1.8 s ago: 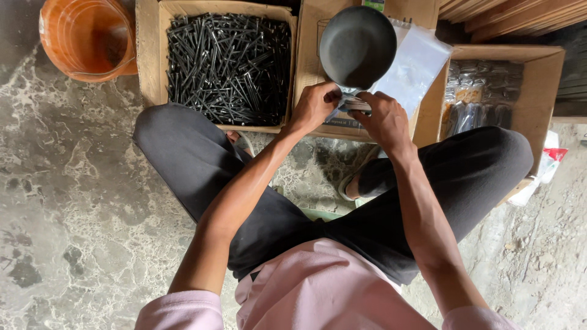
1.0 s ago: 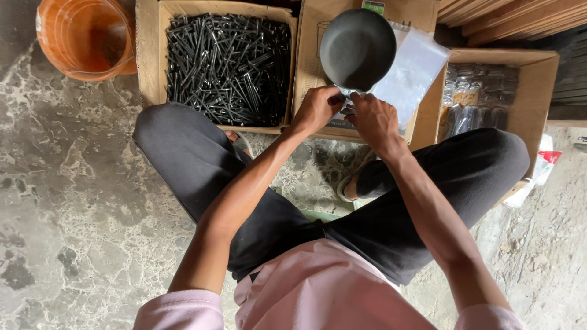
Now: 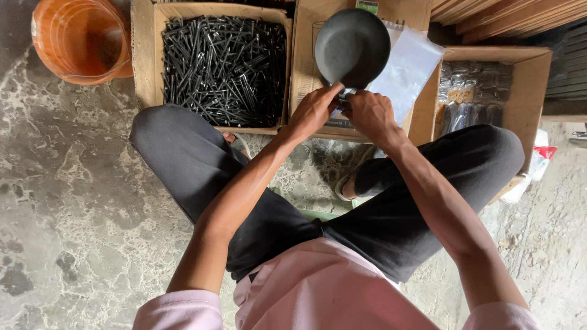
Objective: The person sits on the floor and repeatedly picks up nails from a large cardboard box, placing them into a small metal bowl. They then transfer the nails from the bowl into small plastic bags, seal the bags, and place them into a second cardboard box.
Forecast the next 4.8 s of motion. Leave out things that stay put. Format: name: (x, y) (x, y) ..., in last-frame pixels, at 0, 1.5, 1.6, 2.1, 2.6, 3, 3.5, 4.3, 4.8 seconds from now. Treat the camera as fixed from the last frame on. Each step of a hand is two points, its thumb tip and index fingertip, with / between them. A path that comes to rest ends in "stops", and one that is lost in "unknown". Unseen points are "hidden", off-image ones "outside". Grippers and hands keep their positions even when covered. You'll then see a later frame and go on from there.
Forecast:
clear plastic bag of nails: (343, 97) (339, 97) (340, 94) (405, 27) (323, 92) (317, 78) (328, 72) hidden hidden
small metal stapler: (347, 106) (362, 118) (184, 223) stops
left hand: (335, 104)/(345, 89) (337, 106)/(340, 94) (345, 105)/(344, 87) (329, 83)/(334, 68) (314, 121)/(324, 111) (309, 129)/(320, 118) (283, 128)/(290, 121) (267, 137)/(268, 132) (280, 131)/(282, 124)
right hand: (348, 112)/(349, 107) (345, 125)/(354, 101) (329, 127)/(340, 105) (383, 49)/(401, 29) (330, 117)/(339, 95) (324, 98)/(330, 89) (311, 96)/(316, 90) (319, 116)/(318, 112) (346, 111)/(348, 106)

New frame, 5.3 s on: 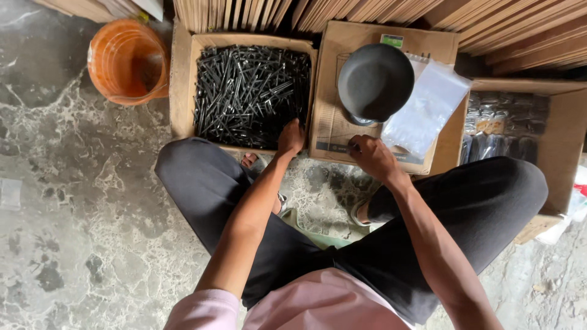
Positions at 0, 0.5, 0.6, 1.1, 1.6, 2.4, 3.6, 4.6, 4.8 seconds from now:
long dark nail: hidden hidden hidden (314, 131) (371, 102) (378, 104) stops
long dark nail: hidden hidden hidden hidden hidden hidden (350, 136) (371, 95) (371, 95)
left hand: (300, 127)/(300, 126) (300, 117)/(301, 120) (300, 115)/(301, 121) (317, 131)/(318, 131) (328, 139)/(326, 138) (297, 121)/(294, 117) (346, 139)/(349, 137) (295, 144)/(290, 143) (297, 144)/(293, 144)
right hand: (346, 151)/(349, 146) (352, 148)/(355, 146) (352, 148)/(356, 146) (332, 145)/(332, 145) (366, 125)/(365, 127) (349, 149)/(347, 144) (348, 134)/(346, 131) (359, 133)/(359, 125) (348, 140)/(346, 132)

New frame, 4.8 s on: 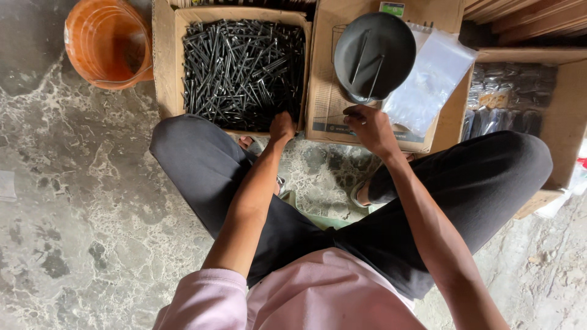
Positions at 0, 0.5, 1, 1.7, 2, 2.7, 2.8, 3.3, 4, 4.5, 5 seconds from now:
long dark nail: hidden hidden (293, 85) (366, 83) (360, 80) (372, 76) (372, 76) (372, 76) hidden hidden hidden
long dark nail: hidden hidden hidden hidden hidden hidden hidden (283, 80) (373, 76) (366, 70) (366, 70)
left hand: (293, 124)/(289, 125) (289, 116)/(291, 120) (304, 107)/(306, 107) (303, 123)/(300, 111) (290, 113)/(283, 111) (291, 112)/(288, 113) (292, 113)/(289, 113) (286, 99)/(285, 98) (322, 110)/(321, 105) (288, 112)/(286, 109) (288, 105)/(286, 109)
right hand: (346, 118)/(344, 110) (344, 124)/(341, 114) (339, 124)/(337, 120) (362, 104)/(362, 105) (361, 102)/(365, 98) (345, 115)/(348, 103) (340, 118)/(340, 108) (331, 140)/(331, 134) (373, 96)/(368, 107) (354, 110)/(356, 104) (339, 126)/(335, 120)

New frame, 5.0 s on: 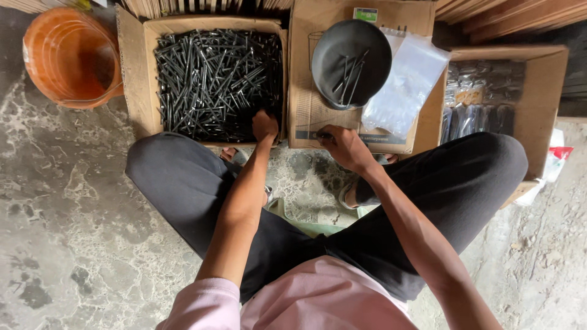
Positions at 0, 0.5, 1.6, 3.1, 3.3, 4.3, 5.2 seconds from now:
long dark nail: hidden (287, 95) (331, 84) hidden hidden hidden hidden
long dark nail: hidden hidden hidden (330, 112) (348, 80) (337, 65) (337, 65)
left hand: (269, 114)/(268, 117) (294, 109)/(296, 109) (258, 140)/(261, 127) (277, 120)/(272, 119) (259, 137)/(257, 131) (255, 130)/(257, 129) (324, 122)/(320, 116)
right hand: (321, 137)/(317, 131) (320, 135)/(320, 119) (338, 115)/(339, 105) (324, 128)/(321, 135) (342, 108)/(340, 113) (330, 131)/(324, 120) (307, 142)/(309, 146)

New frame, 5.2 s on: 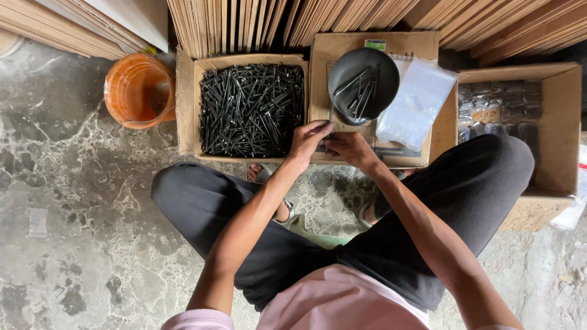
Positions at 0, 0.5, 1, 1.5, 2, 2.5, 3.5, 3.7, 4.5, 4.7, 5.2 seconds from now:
long dark nail: (326, 136) (359, 97) (355, 98) hidden hidden hidden hidden hidden hidden hidden hidden
long dark nail: hidden hidden hidden hidden hidden (330, 130) (369, 82) stops
left hand: (336, 126)/(333, 123) (282, 141)/(284, 138) (277, 153)/(280, 148) (283, 151)/(284, 148) (280, 144)/(282, 140) (326, 135)/(326, 139) (281, 148)/(283, 141) (284, 157)/(286, 150) (281, 151)/(283, 149) (279, 153)/(279, 150) (322, 137)/(324, 130)
right hand: (321, 142)/(323, 147) (357, 116)/(357, 117) (341, 132)/(337, 125) (329, 144)/(325, 138) (332, 143)/(328, 139) (331, 133)/(331, 127) (350, 126)/(350, 120) (331, 146)/(328, 140) (330, 154)/(326, 149) (330, 153)/(327, 147) (330, 136)/(329, 130)

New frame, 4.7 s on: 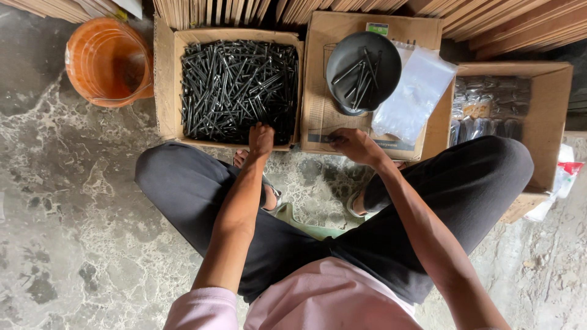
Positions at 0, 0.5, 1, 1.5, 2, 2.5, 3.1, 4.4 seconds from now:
long dark nail: hidden (327, 118) (365, 92) (362, 92) hidden hidden hidden hidden
long dark nail: hidden hidden hidden hidden hidden hidden (281, 100) (365, 85)
left hand: (269, 138)/(270, 135) (320, 126)/(323, 120) (278, 117)/(284, 105) (277, 141)/(281, 132) (283, 142)/(276, 135) (284, 130)/(279, 131) (280, 121)/(278, 121) (257, 131)/(254, 121)
right hand: (328, 145)/(325, 138) (330, 127)/(328, 119) (363, 108)/(360, 108) (340, 120)/(339, 115) (332, 129)/(331, 123) (331, 130)/(329, 125) (328, 133)/(326, 127) (334, 122)/(333, 115)

